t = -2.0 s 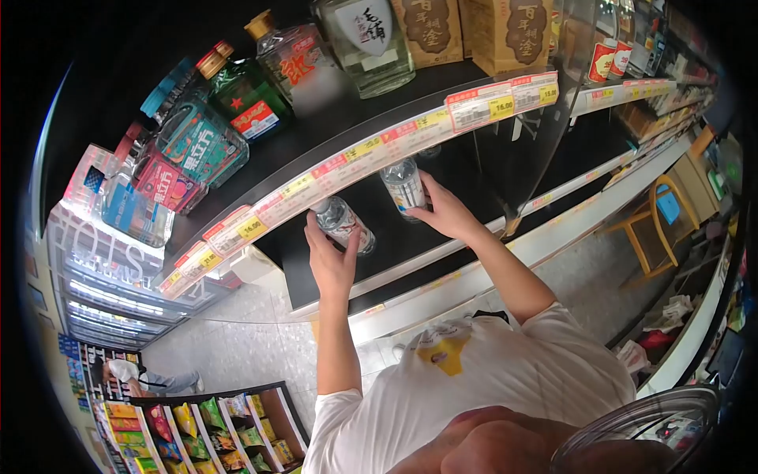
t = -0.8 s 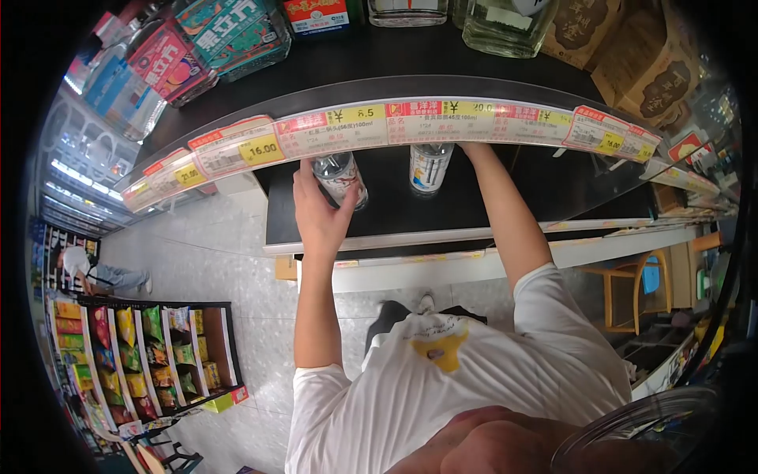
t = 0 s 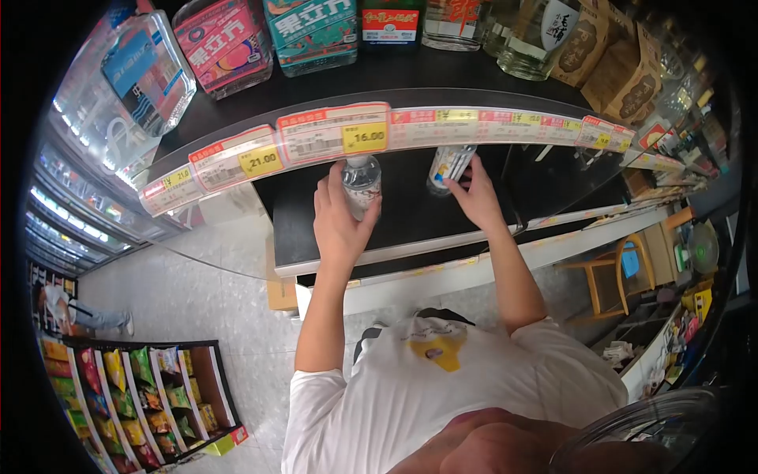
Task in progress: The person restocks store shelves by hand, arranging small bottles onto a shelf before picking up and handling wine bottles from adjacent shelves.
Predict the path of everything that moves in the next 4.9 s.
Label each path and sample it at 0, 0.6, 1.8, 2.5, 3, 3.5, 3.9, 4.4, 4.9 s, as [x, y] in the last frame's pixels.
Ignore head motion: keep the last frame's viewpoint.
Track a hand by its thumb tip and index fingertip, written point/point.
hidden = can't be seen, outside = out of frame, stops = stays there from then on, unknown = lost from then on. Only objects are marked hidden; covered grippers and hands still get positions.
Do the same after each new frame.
small clear bottle with white label: [362, 186] [380, 185] [448, 168] [467, 142] hidden hidden hidden hidden hidden
small clear bottle with white label: hidden hidden [374, 159] [402, 192] [454, 173] [446, 177] [435, 174] [468, 149] [454, 138]
small clear bottle with white label: hidden hidden hidden hidden hidden hidden [366, 152] [360, 182] [420, 178]
left hand: [375, 200]/[338, 161] [393, 202]/[364, 158] [373, 143]/[365, 122] [414, 216]/[380, 171] [460, 201]/[436, 150] [367, 128]/[361, 113] [363, 127]/[359, 115] [368, 204]/[336, 165] [421, 210]/[394, 164]
right hand: [447, 181]/[463, 149] [447, 129]/[455, 116] [444, 196]/[465, 157] [465, 138]/[479, 121] [443, 146]/[455, 115] [437, 206]/[456, 168] [425, 199]/[446, 161] [463, 148]/[487, 125] [446, 141]/[468, 118]

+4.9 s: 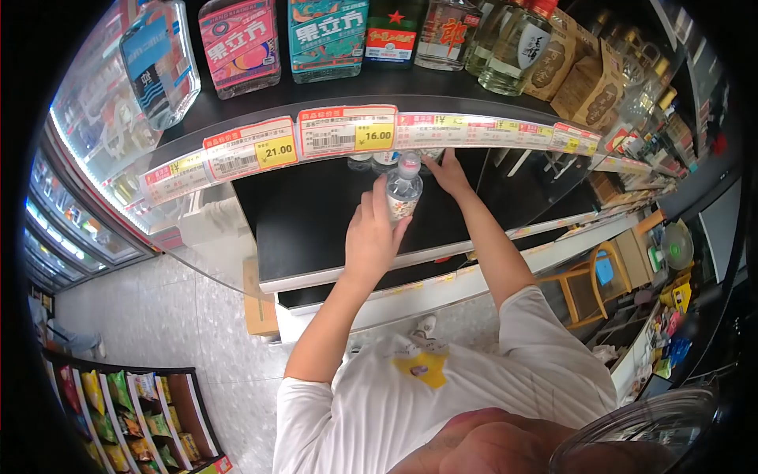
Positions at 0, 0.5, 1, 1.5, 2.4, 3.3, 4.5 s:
small clear bottle with white label: [404, 190] [409, 199] [395, 198] [402, 197] [445, 165] hidden hidden
small clear bottle with white label: hidden hidden hidden [359, 171] [376, 207] [394, 201] [439, 173]
left hand: [406, 220]/[382, 175] [368, 164]/[356, 137] [385, 145]/[373, 133] [364, 146]/[356, 131] [385, 228]/[362, 185] [366, 176]/[351, 147] [387, 226]/[361, 183]
right hand: [424, 159]/[444, 137] [423, 197]/[432, 163] [387, 217]/[409, 174] [393, 210]/[417, 170] [455, 141]/[458, 131] [422, 183]/[424, 157] [443, 156]/[452, 143]

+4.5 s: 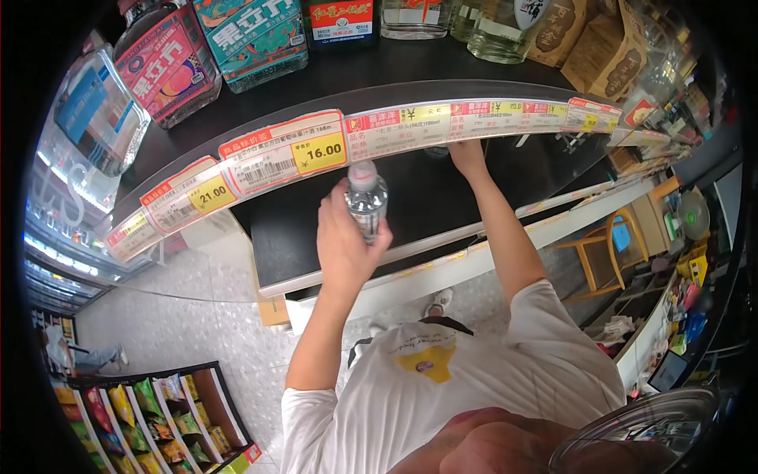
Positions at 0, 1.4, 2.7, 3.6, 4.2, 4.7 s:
small clear bottle with white label: [366, 203] [426, 195] [435, 140] hidden hidden hidden
small clear bottle with white label: hidden hidden [406, 192] [413, 195] [420, 179] [419, 144]
small clear bottle with white label: hidden hidden hidden hidden [321, 168] [343, 197]
left hand: [380, 222]/[344, 180] [351, 120]/[344, 110] [416, 222]/[386, 183] [342, 201]/[311, 169] [317, 152]/[309, 140] [360, 219]/[319, 183]
right hand: [441, 131]/[450, 115] [414, 226]/[437, 161] [442, 117]/[444, 102] [436, 164]/[425, 144] [408, 199]/[433, 149] [420, 124]/[427, 107]

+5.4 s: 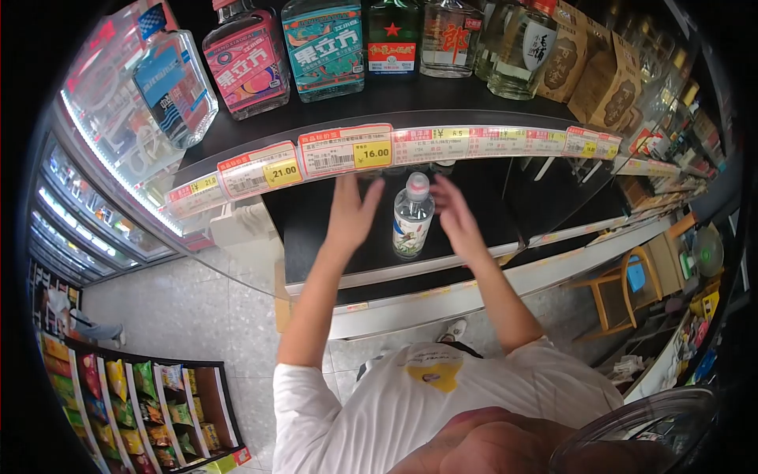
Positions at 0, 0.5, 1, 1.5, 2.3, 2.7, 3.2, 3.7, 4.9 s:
small clear bottle with white label: [412, 217] [414, 212] [465, 177] [456, 168] hidden hidden hidden hidden hidden
small clear bottle with white label: hidden hidden [362, 200] [406, 213] [426, 206] [426, 205] [476, 177] [465, 171] hidden
small clear bottle with white label: hidden hidden hidden hidden hidden [379, 174] [367, 197] [400, 217] [428, 206]
left hand: [379, 184]/[365, 166] [372, 148]/[367, 135] [369, 205]/[342, 171] [412, 238]/[388, 191] [375, 157]/[370, 143] [377, 151]/[372, 142] [371, 198]/[348, 164] [405, 239]/[383, 193] [376, 148]/[374, 133]
right hand: [430, 218]/[438, 177] [408, 237]/[430, 185] [467, 166]/[482, 145] [462, 149]/[464, 137] [420, 234]/[445, 183] [420, 231]/[444, 182] [473, 171]/[497, 144] [468, 150]/[473, 134] [421, 227]/[447, 180]

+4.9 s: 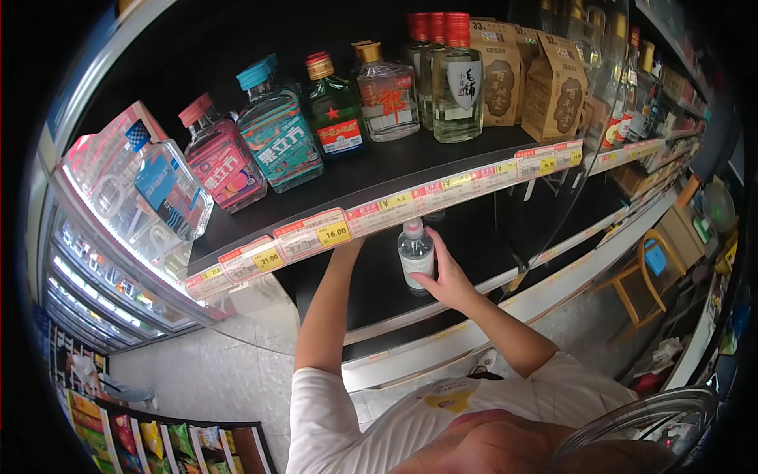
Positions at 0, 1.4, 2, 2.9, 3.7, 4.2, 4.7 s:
small clear bottle with white label: hidden [407, 257] [407, 258] [431, 242] hidden hidden hidden
small clear bottle with white label: hidden hidden hidden [375, 244] [390, 267] [426, 250] [425, 251]
left hand: [364, 208]/[359, 194] [417, 275]/[387, 240] [368, 217]/[362, 205] [374, 227]/[364, 212] [401, 285]/[371, 250] [433, 272]/[407, 233] [404, 245]/[372, 214]
right hand: [413, 276]/[429, 227] [445, 193]/[446, 180] [406, 283]/[415, 232] [424, 253]/[444, 208] [460, 189]/[462, 175] [439, 199]/[439, 186] [436, 190]/[437, 176]

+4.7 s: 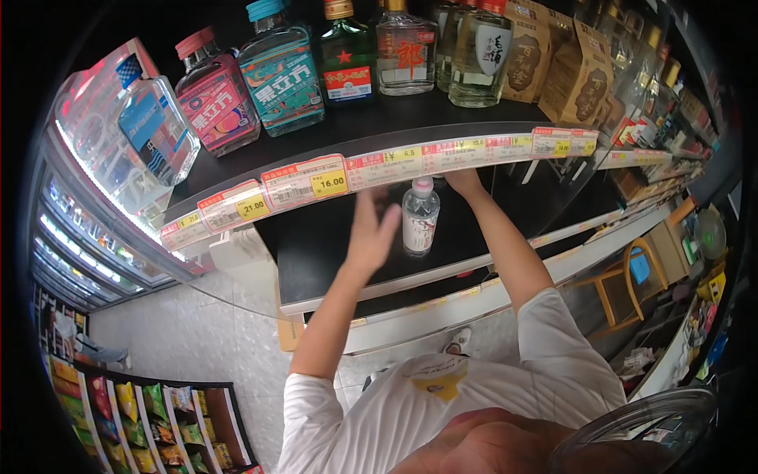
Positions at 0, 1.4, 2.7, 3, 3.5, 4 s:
small clear bottle with white label: [419, 218] [457, 185] hidden hidden hidden hidden
small clear bottle with white label: hidden [392, 235] [414, 230] [417, 227] [455, 188] [440, 179]
small clear bottle with white label: hidden hidden hidden hidden [345, 216] [396, 226]
left hand: [397, 210]/[367, 173] [404, 260]/[373, 224] [351, 177]/[347, 165] [354, 175]/[346, 159] [359, 219]/[327, 195] [406, 248]/[381, 207]
right hand: [436, 159]/[438, 144] [458, 171]/[465, 159] [409, 253]/[426, 208] [412, 251]/[431, 206] [454, 175]/[475, 154] [442, 160]/[444, 150]

